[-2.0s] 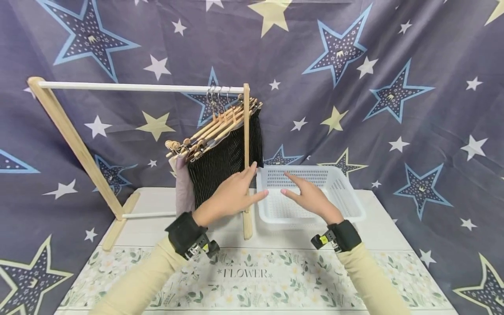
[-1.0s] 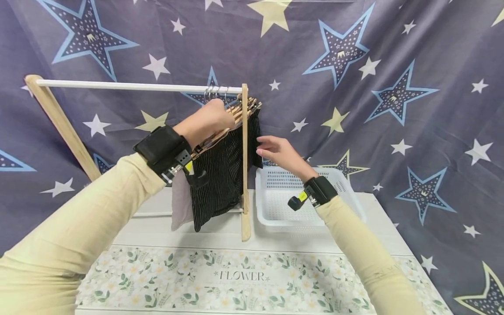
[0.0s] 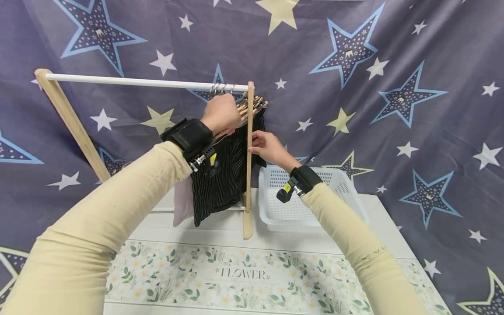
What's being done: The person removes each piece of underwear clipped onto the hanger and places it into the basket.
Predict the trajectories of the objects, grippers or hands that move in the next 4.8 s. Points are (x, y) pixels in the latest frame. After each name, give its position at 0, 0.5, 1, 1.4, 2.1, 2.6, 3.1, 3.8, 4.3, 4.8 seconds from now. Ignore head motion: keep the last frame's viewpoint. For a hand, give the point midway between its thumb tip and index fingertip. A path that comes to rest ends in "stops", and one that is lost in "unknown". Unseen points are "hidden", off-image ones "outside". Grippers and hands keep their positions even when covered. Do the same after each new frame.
black pinstriped underwear: (220, 177) (222, 173) (225, 170) (229, 172) (219, 172) (208, 170) (204, 175) (187, 183) (180, 187) (182, 178)
wooden clip hanger: (233, 123) (234, 117) (233, 113) (234, 114) (226, 113) (215, 113) (206, 117) (193, 129) (189, 129) (184, 129)
left hand: (226, 122) (222, 119) (221, 118) (224, 119) (210, 116) (196, 121) (188, 123) (179, 134) (167, 134) (169, 130)

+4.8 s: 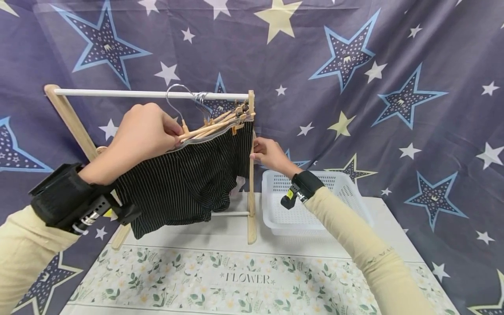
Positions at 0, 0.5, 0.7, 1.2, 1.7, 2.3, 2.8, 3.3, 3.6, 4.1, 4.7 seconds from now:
black pinstriped underwear: (186, 182) (203, 189) (222, 192) (251, 211) (267, 209) (272, 219) stops
wooden clip hanger: (187, 136) (201, 138) (215, 146) (246, 171) (262, 174) (267, 184) (270, 182) (271, 181) (272, 181) (268, 179) (268, 184)
left hand: (173, 137) (185, 137) (198, 144) (227, 170) (246, 172) (259, 189) (263, 184) stops
right hand: (241, 151) (255, 151) (264, 145) (298, 140) (304, 167) (302, 175) (305, 175) (305, 174) (303, 173) (300, 172) (298, 177)

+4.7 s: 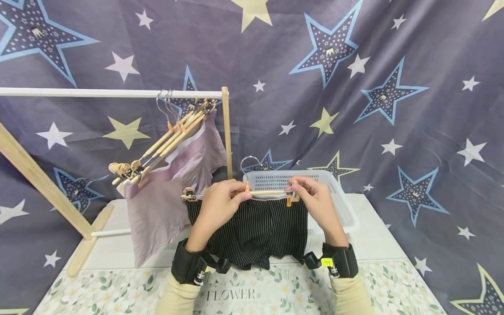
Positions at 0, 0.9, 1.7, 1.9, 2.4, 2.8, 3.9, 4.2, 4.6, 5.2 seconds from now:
black pinstriped underwear: (252, 230) (253, 233) (246, 243) (243, 243) (242, 249) (238, 248) (231, 257) (229, 260) (231, 264) (232, 265)
right hand: (281, 183) (283, 190) (289, 189) (289, 190) (295, 181) (264, 198) (206, 233) (211, 240) (219, 247) (219, 245)

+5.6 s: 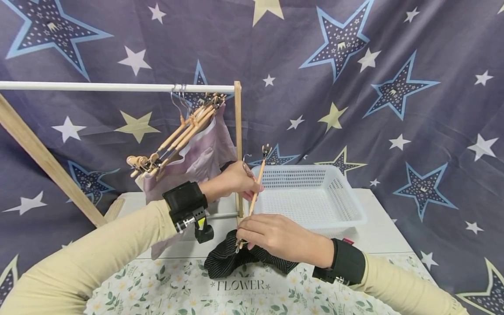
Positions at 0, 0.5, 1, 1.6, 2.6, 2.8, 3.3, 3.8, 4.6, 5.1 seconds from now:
wooden clip hanger: (257, 192) (257, 192) (258, 193) (259, 189) (262, 165) (259, 154) (241, 123) (205, 112) (187, 169) (192, 183)
left hand: (251, 190) (252, 192) (251, 191) (254, 188) (256, 167) (255, 157) (236, 128) (205, 115) (185, 169) (188, 183)
right hand: (232, 237) (232, 236) (232, 236) (232, 234) (236, 223) (242, 222) (243, 229) (237, 246) (237, 259) (241, 262)

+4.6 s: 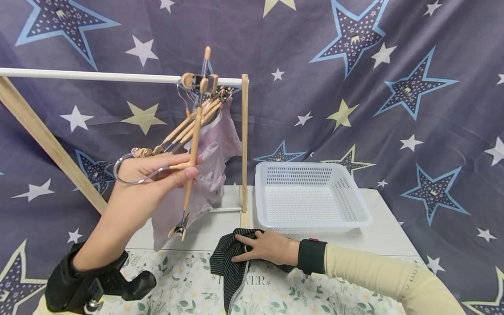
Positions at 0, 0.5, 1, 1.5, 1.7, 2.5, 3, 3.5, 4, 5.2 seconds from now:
black pinstriped underwear: (240, 256) (239, 260) (245, 250) (263, 164) (293, 135) (328, 148) (330, 162) (329, 174) (326, 186) (321, 202)
wooden clip hanger: (192, 164) (197, 178) (199, 180) (204, 181) (205, 184) (210, 189) (210, 189) (211, 189) (212, 189) (214, 193)
left hand: (189, 163) (193, 178) (195, 181) (199, 182) (201, 184) (206, 189) (207, 190) (208, 190) (208, 190) (211, 193)
right hand: (239, 254) (243, 257) (240, 236) (271, 159) (296, 129) (327, 134) (325, 149) (322, 161) (320, 171) (317, 189)

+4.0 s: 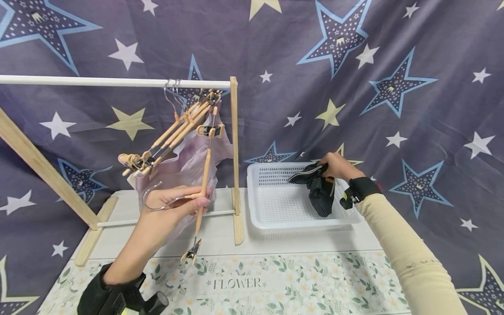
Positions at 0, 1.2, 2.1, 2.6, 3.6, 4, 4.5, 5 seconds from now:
black pinstriped underwear: (317, 186) (312, 202) (315, 204) (330, 202) stops
wooden clip hanger: (203, 193) (205, 198) (197, 180) (165, 151) (66, 126) (70, 150) (64, 137) (35, 113)
left hand: (199, 195) (202, 198) (193, 184) (160, 155) (59, 131) (62, 154) (55, 139) (22, 113)
right hand: (310, 170) (308, 189) (304, 180) (282, 161) (217, 129) stops

